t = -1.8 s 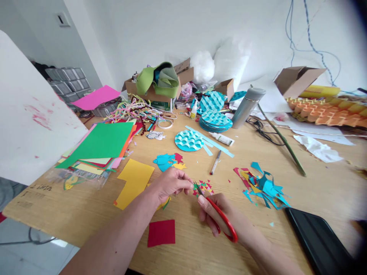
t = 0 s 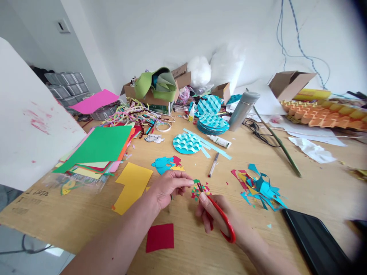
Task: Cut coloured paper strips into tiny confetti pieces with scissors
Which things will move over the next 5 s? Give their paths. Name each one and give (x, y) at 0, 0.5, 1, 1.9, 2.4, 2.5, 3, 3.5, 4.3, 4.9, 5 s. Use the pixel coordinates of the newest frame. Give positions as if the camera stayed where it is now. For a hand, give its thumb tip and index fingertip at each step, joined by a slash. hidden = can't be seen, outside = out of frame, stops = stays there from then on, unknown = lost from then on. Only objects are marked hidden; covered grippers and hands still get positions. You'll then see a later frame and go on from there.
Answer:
green paper strip: (194, 183) (176, 206) (183, 204) (184, 207) (184, 207) (184, 207) (184, 207) (183, 199) (166, 204) stops
left hand: (195, 183)/(192, 181) (199, 184)/(195, 183) (203, 190)/(198, 188) (202, 188)/(197, 187) (201, 188)/(196, 187) (201, 188)/(197, 188) (200, 188)/(196, 189) (201, 187)/(197, 189) (193, 189)/(192, 190) stops
right hand: (198, 192)/(198, 219) (195, 193)/(201, 218) (197, 192)/(200, 217) (195, 193)/(200, 218) (193, 194)/(201, 218) (195, 192)/(201, 218) (193, 194)/(202, 218) (195, 192)/(204, 218) (195, 197)/(200, 224) (194, 201)/(202, 227) (193, 201)/(202, 228)

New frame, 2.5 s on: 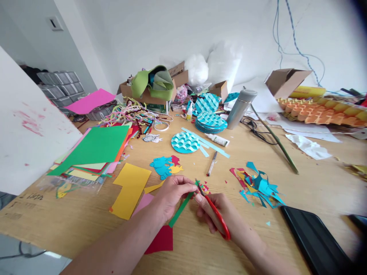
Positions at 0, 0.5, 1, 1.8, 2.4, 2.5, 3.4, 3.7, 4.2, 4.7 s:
green paper strip: (183, 207) (182, 207) (182, 199) (165, 205) (164, 206) (164, 206) (162, 205) (164, 201) (177, 196) (182, 205)
left hand: (200, 188)/(196, 188) (199, 188)/(195, 189) (200, 187)/(196, 189) (192, 189)/(190, 190) (191, 190)/(190, 191) (191, 190)/(190, 191) (191, 190)/(190, 190) (190, 188)/(188, 189) (195, 185)/(191, 185) (199, 187)/(194, 186)
right hand: (193, 192)/(200, 218) (191, 194)/(202, 218) (194, 192)/(203, 218) (194, 197)/(199, 224) (192, 201)/(201, 227) (191, 202)/(202, 228) (189, 203)/(205, 227) (189, 203)/(205, 225) (197, 191)/(196, 218) (196, 192)/(197, 217)

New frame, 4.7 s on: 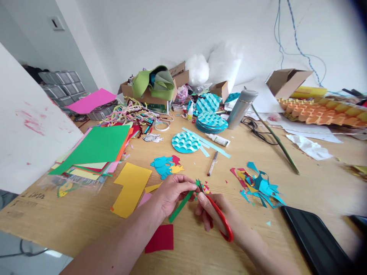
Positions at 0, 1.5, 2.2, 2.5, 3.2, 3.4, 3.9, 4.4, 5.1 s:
green paper strip: (183, 204) (183, 205) (181, 194) (191, 184) (193, 187) stops
left hand: (200, 187)/(195, 185) (200, 187)/(194, 186) (198, 186)/(194, 185) (193, 184)/(190, 183) (193, 188)/(192, 188) stops
right hand: (197, 192)/(198, 217) (194, 193)/(202, 219) (194, 190)/(204, 219) (197, 193)/(199, 220) (193, 197)/(200, 222) (192, 198)/(202, 225) (192, 200)/(204, 226) (190, 200)/(204, 224) (189, 202)/(204, 223)

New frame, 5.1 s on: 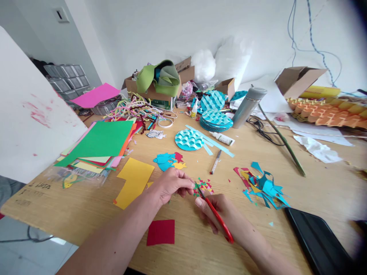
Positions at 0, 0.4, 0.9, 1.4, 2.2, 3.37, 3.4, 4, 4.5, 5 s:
green paper strip: (196, 185) (196, 185) (195, 185) (180, 188) (187, 193) stops
left hand: (195, 186)/(193, 186) (195, 185)/(194, 186) (195, 184)/(193, 186) (196, 184)/(194, 185) (203, 182)/(198, 182) stops
right hand: (192, 199)/(206, 220) (192, 198)/(208, 221) (191, 199)/(207, 219) (194, 195)/(206, 218) (199, 189)/(201, 214) (196, 190)/(204, 214) stops

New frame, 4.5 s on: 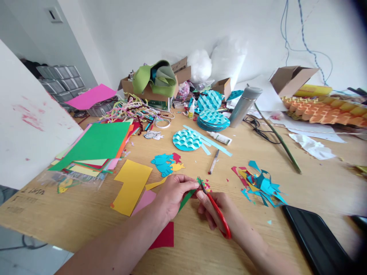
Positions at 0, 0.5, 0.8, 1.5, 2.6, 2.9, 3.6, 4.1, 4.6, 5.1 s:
green paper strip: (186, 197) (186, 197) (186, 201) (194, 182) (194, 185) (194, 186) (194, 186) (186, 189) (187, 190) (189, 195)
left hand: (201, 185)/(198, 185) (201, 184)/(198, 184) (204, 185)/(199, 187) (196, 183)/(193, 184) (194, 188)/(192, 188) (193, 187)/(192, 187) (194, 186)/(192, 186) (200, 183)/(196, 180) (201, 182)/(197, 181) (201, 185)/(197, 183)
right hand: (194, 191)/(201, 214) (193, 191)/(203, 214) (194, 189)/(204, 213) (197, 191)/(199, 217) (194, 196)/(201, 222) (193, 197)/(203, 223) (192, 195)/(205, 222) (199, 189)/(198, 213) stops

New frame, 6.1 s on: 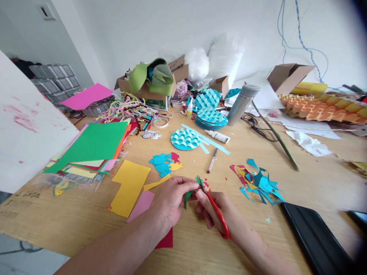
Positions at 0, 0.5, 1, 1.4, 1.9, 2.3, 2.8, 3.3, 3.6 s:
green paper strip: (188, 196) (187, 196) (186, 200) (181, 192) (193, 185) stops
left hand: (200, 185)/(196, 184) (201, 184)/(197, 182) (202, 185)/(197, 185) (199, 184)/(195, 184) (193, 185)/(192, 185) (193, 185)/(191, 187) stops
right hand: (194, 191)/(198, 213) (192, 192)/(200, 214) (192, 191)/(203, 213) (198, 187)/(200, 214) (194, 194)/(200, 222) (194, 195)/(202, 224) (192, 197)/(201, 225) (189, 201)/(204, 223) (188, 201)/(204, 222)

